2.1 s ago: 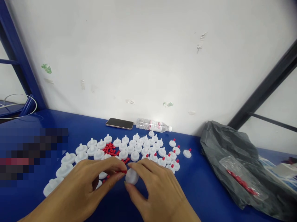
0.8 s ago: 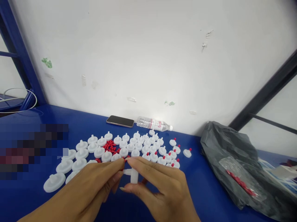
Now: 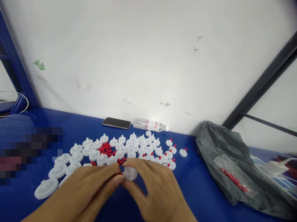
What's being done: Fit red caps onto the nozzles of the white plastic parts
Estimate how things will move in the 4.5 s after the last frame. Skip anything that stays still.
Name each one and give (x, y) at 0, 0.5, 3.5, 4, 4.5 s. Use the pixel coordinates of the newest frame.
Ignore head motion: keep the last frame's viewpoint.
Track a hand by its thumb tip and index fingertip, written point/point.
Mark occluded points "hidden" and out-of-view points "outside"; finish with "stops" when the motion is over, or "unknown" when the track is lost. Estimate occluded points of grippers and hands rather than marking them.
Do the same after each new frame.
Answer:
white plastic nozzle part: (130, 173) (135, 172) (153, 171) stops
white plastic nozzle part: hidden (90, 190) (138, 191) (133, 198) (125, 193)
small red cap: hidden (127, 171) (156, 168) stops
small red cap: hidden (100, 182) (100, 184) (108, 176) (120, 183)
left hand: (114, 183)/(123, 173) (95, 166)/(98, 169) (90, 180)/(99, 187) (103, 174)/(109, 180) (113, 182)/(114, 179)
right hand: (123, 179)/(120, 169) (133, 176)/(128, 173) (135, 198)/(135, 189) (129, 207)/(132, 194) (119, 202)/(125, 192)

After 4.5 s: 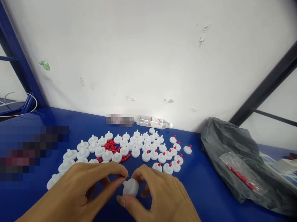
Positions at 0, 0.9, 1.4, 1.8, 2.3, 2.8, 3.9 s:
white plastic nozzle part: (130, 187) (134, 177) (127, 187) (131, 177) (128, 185) (150, 172) (152, 168)
white plastic nozzle part: (104, 166) (104, 166) (104, 166) (104, 166) (104, 166) hidden (140, 185)
small red cap: (125, 178) (122, 175) (122, 176) (121, 176) (124, 181) hidden (153, 166)
left hand: (118, 177)/(120, 174) (110, 193)/(121, 171) unknown
right hand: (125, 196)/(130, 187) (123, 186)/(125, 168) (113, 193)/(113, 174) (129, 179)/(123, 176) (129, 184)/(124, 184) (153, 166)/(148, 161) (126, 198)/(134, 182)

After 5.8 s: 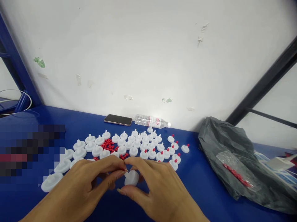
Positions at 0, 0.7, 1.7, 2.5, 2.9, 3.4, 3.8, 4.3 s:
white plastic nozzle part: (132, 178) (118, 185) (143, 170) stops
white plastic nozzle part: (115, 155) (115, 155) (115, 155) (115, 155) (115, 155) (115, 154) (130, 172) (134, 167)
small red cap: (126, 170) (114, 195) (141, 168) hidden hidden hidden hidden hidden
small red cap: hidden hidden hidden hidden hidden hidden (123, 166) (114, 158)
left hand: (122, 169)/(125, 175) (123, 208)/(132, 188) unknown
right hand: (117, 193)/(120, 165) (113, 185)/(112, 183) (144, 173)/(135, 168) (134, 172)/(125, 169) (134, 168)/(127, 168) (134, 166)/(128, 163) (121, 177)/(120, 166) (122, 174)/(125, 153)

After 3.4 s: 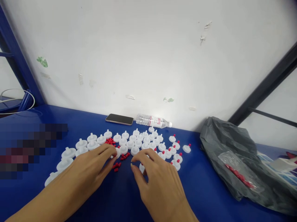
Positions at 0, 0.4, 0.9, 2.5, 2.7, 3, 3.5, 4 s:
white plastic nozzle part: (116, 153) (132, 170) (136, 166) (161, 184) (174, 195) (178, 183) hidden hidden
white plastic nozzle part: (107, 154) (107, 154) (107, 154) (107, 154) (107, 154) (106, 154) (121, 164) (146, 177)
small red cap: hidden (126, 164) (117, 157) (157, 182) (175, 190) (178, 186) (183, 179) hidden
left hand: (111, 157)/(117, 161) (122, 165)/(122, 166) (118, 157)/(117, 154) (108, 152)/(111, 144) (103, 147)/(110, 143) (102, 154)/(110, 153) (113, 157)/(111, 161) (107, 167)/(115, 170)
right hand: (136, 165)/(130, 161) (123, 176)/(122, 165) (124, 173)/(127, 152) (157, 186)/(152, 190) (179, 193)/(170, 198) (181, 176)/(175, 166) (126, 185)/(130, 156) (142, 183)/(140, 169)

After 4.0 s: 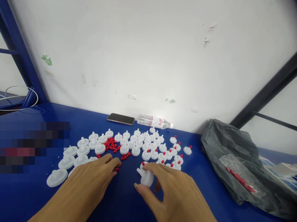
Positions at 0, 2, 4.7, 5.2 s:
white plastic nozzle part: (147, 178) (142, 184) hidden hidden
white plastic nozzle part: (92, 160) (92, 160) (153, 174) (149, 176)
small red cap: (116, 170) hidden hidden (191, 170)
right hand: (142, 184)/(141, 170) (128, 192)/(131, 168) (154, 178)/(150, 168) (150, 182)/(147, 169)

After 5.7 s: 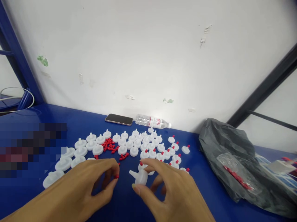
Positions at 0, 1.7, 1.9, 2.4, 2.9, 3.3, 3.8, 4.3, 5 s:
white plastic nozzle part: (141, 178) (114, 188) (112, 182) (117, 184) (197, 153) (195, 167) stops
white plastic nozzle part: (123, 150) (123, 150) (123, 150) (123, 150) (123, 150) (123, 150) (124, 149) (140, 169) (147, 165)
small red cap: (116, 177) (105, 194) (113, 189) (174, 163) (203, 150) (201, 157) (199, 165) stops
right hand: (140, 185)/(137, 167) (103, 194)/(105, 182) (111, 185)/(107, 186) (123, 182)/(113, 194) (196, 152)/(194, 153) (194, 161)/(191, 165) (200, 157)/(194, 155) (129, 178)/(128, 163) (144, 171)/(136, 152)

